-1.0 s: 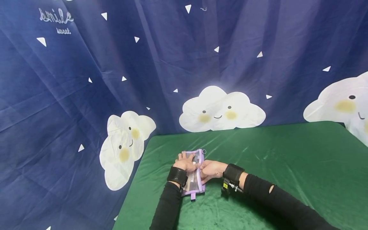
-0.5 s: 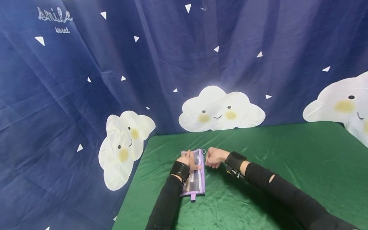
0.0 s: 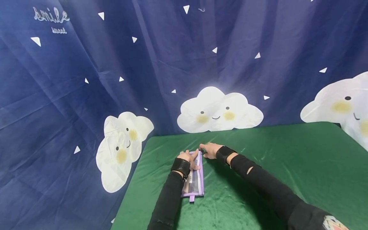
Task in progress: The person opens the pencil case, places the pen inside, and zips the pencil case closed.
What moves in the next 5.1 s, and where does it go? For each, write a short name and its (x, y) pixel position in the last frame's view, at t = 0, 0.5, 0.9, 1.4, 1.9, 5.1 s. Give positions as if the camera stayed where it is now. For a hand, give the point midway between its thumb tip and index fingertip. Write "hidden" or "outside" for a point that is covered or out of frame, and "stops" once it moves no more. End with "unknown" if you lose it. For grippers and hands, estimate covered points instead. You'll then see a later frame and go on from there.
left hand: (199, 159) (198, 156) (195, 153) (194, 153) (198, 154) (199, 156)
right hand: (202, 155) (203, 155) (203, 155) (204, 158) (205, 163) (213, 200)

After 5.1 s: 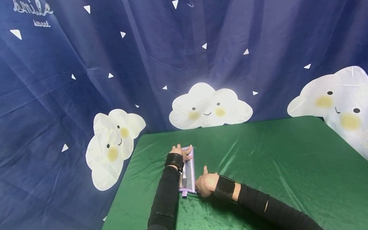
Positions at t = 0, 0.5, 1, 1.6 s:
left hand: (191, 152) (191, 152) (182, 141) unknown
right hand: (204, 195) (202, 196) (215, 164) unknown

